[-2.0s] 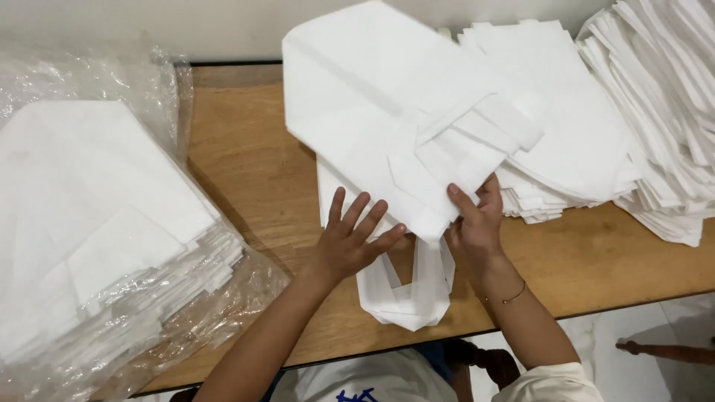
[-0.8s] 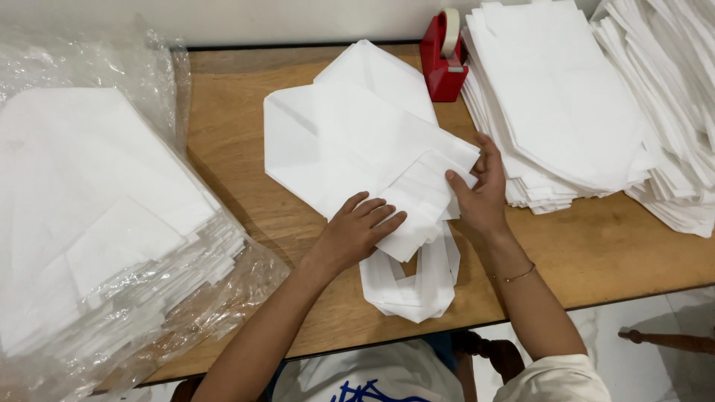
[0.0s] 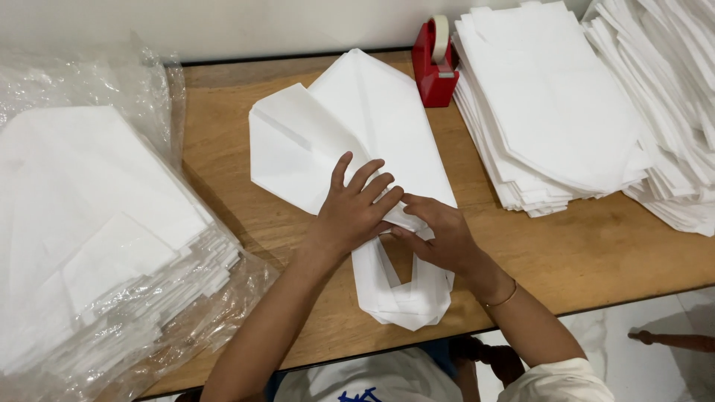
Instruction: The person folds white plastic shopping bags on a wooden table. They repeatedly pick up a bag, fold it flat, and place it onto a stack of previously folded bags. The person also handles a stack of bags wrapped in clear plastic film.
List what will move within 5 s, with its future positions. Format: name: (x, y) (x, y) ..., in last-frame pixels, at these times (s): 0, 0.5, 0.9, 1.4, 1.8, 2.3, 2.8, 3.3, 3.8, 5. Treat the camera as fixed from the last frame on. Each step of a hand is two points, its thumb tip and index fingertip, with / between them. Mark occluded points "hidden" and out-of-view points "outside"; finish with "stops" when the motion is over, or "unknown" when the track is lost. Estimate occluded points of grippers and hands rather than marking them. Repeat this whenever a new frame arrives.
white bag bundle with handles: (335, 168) (336, 180) (345, 186) (354, 185) (356, 183) (318, 203) (220, 219) (240, 307) (237, 342) (208, 366)
large clear plastic sack: (112, 234) (112, 234) (112, 234) (112, 234) (112, 234) (112, 234) (112, 234) (93, 239) (83, 244) (53, 270)
left hand: (398, 223)/(400, 192) (369, 202)/(362, 185) (361, 198)/(357, 195) (339, 192)/(344, 185) (330, 189)/(323, 189) (311, 202)/(303, 215) (164, 253)/(99, 241) (72, 290)/(59, 306) (24, 235)/outside (94, 332)/(114, 290)
right hand: (396, 229)/(405, 208) (423, 212)/(409, 209) (405, 215)/(415, 198) (438, 204)/(425, 191) (461, 198)/(449, 191) (426, 231)/(412, 205) (312, 271)/(287, 240) (319, 359)/(298, 306) (303, 381)/(262, 319) (235, 389)/(160, 329)

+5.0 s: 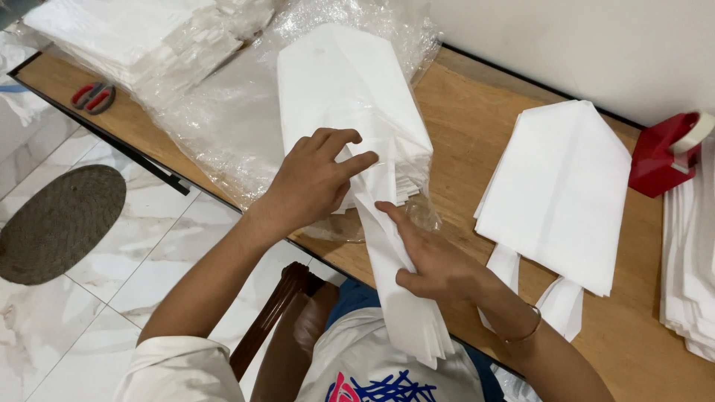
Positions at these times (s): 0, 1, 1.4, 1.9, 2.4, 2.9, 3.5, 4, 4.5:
white bag bundle with handles: (391, 246) (383, 232) (375, 197) (359, 156) (354, 131) (349, 117) (344, 101) stops
left hand: (339, 175)/(373, 157) (322, 184)/(331, 178) (355, 300)/(357, 235) (369, 256)/(380, 229) (361, 222)/(371, 190) (358, 212)/(369, 205) (354, 194)/(360, 194) (385, 235)/(383, 212) (368, 209)/(361, 170)
right hand: (400, 273)/(376, 201) (436, 214)/(449, 210) (436, 191)/(461, 191) (414, 254)/(438, 217) (392, 213)/(377, 191) (369, 191)/(360, 174) (366, 172)/(353, 138) (369, 199)/(365, 163) (372, 210)/(383, 165)

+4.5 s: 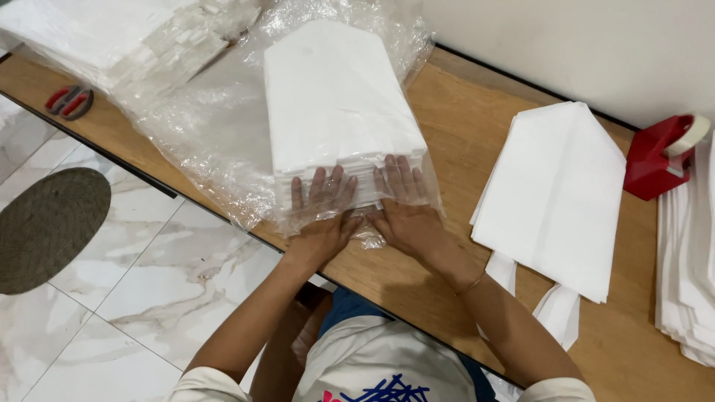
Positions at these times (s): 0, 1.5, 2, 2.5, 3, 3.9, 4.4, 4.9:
white bag bundle with handles: (553, 198) (571, 193) (570, 193) (577, 193) (590, 178) stops
left hand: (362, 218)/(354, 178) (508, 210)/(489, 189) (509, 220)/(494, 203) (517, 217)/(498, 194) (515, 220)/(505, 173) (503, 214)/(506, 199) (497, 213)/(501, 204) (522, 229)/(517, 198)
right hand: (367, 219)/(377, 172) (588, 252)/(617, 247) (606, 254)/(619, 248) (638, 245)/(643, 245) (635, 252)/(643, 226) (598, 247)/(619, 252) (593, 255)/(605, 249) (624, 259)/(630, 253)

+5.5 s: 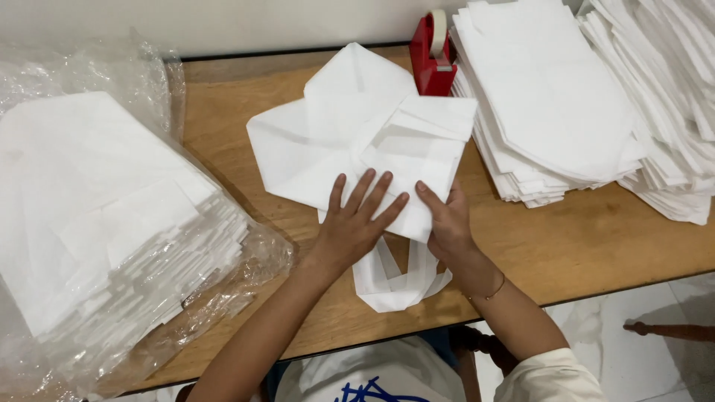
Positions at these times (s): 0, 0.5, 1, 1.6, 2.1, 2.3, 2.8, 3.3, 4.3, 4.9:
white bag bundle with handles: (369, 159) (348, 181) (331, 170) (310, 189) (329, 186) (330, 187) (337, 183) (341, 185) (347, 187) (312, 194)
left hand: (386, 210)/(411, 195) (380, 248)/(392, 221) (383, 240)/(383, 204) (371, 222)/(373, 199) (326, 189)/(323, 188) (319, 191)/(324, 192) (324, 201)/(338, 206) (313, 191)/(324, 189) (313, 188)/(312, 189) (292, 222)/(295, 223)
right hand: (415, 179)/(426, 170) (450, 156)/(469, 144) (410, 211)/(414, 177) (384, 233)/(375, 224) (431, 188)/(419, 193) (420, 196)/(415, 190) (417, 193)/(405, 186) (423, 195)/(420, 186) (429, 202)/(417, 192) (413, 232)/(386, 214)

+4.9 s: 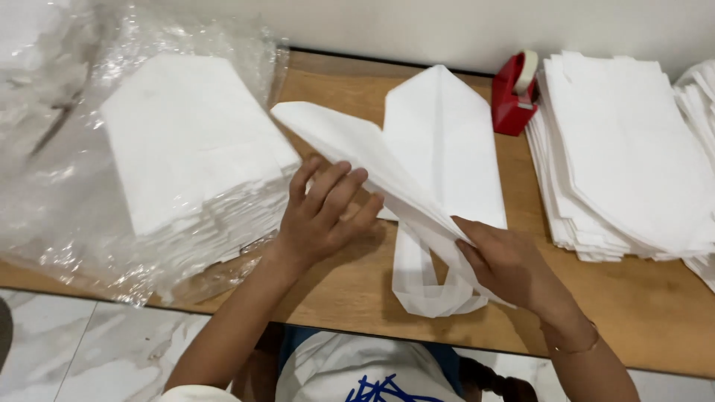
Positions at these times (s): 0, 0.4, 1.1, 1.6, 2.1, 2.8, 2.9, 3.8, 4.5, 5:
white bag bundle with handles: (385, 184) (346, 248) (289, 297) (256, 301) (237, 308) (254, 254) (262, 248) (233, 230) (224, 201) (228, 194)
large clear plastic sack: (168, 162) (168, 162) (184, 167) (183, 164) (183, 167) (180, 170) (179, 172) (173, 174) (163, 171) (161, 176)
left hand: (375, 198)/(379, 199) (178, 236)/(213, 225) (190, 145)/(177, 170) (182, 168)/(184, 176) (172, 234)/(189, 209) (215, 235)/(226, 214) (216, 231)/(225, 216) (215, 232)/(217, 226) (209, 217)/(211, 212) (202, 198)/(204, 191)
right hand: (468, 243)/(449, 219) (421, 278)/(404, 254) (376, 315)/(362, 296) (312, 296)/(275, 237) (267, 282)/(263, 221) (289, 210)/(285, 173) (294, 203)/(294, 171) (301, 205)/(296, 200) (343, 248)/(340, 217) (359, 262)/(328, 252)

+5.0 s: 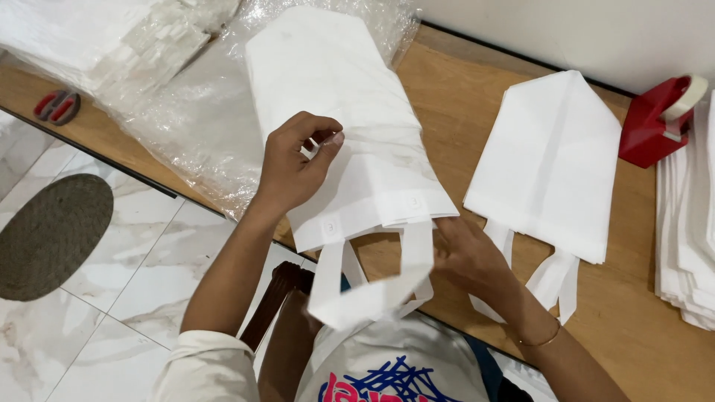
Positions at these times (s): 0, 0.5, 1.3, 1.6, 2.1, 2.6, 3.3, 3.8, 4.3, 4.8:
white bag bundle with handles: (357, 140) (349, 143) (338, 133) (337, 134) (337, 130) (327, 106) (322, 77) (313, 73) stops
left hand: (338, 136)/(340, 131) (348, 166)/(359, 153) (376, 227)/(386, 203) (346, 193)/(359, 178) (365, 205)/(358, 176) (369, 211)/(363, 185) (363, 223)/(366, 189) (337, 221)/(336, 198) (238, 185)/(249, 177) (260, 202)/(267, 196)
right hand: (441, 243)/(418, 224) (399, 249)/(402, 228) (384, 204)/(389, 159) (375, 247)/(371, 209) (390, 231)/(364, 202) (374, 165)/(360, 136) (347, 184)/(341, 144) (342, 209)/(344, 161) (381, 201)/(380, 180) (318, 214)/(334, 204)

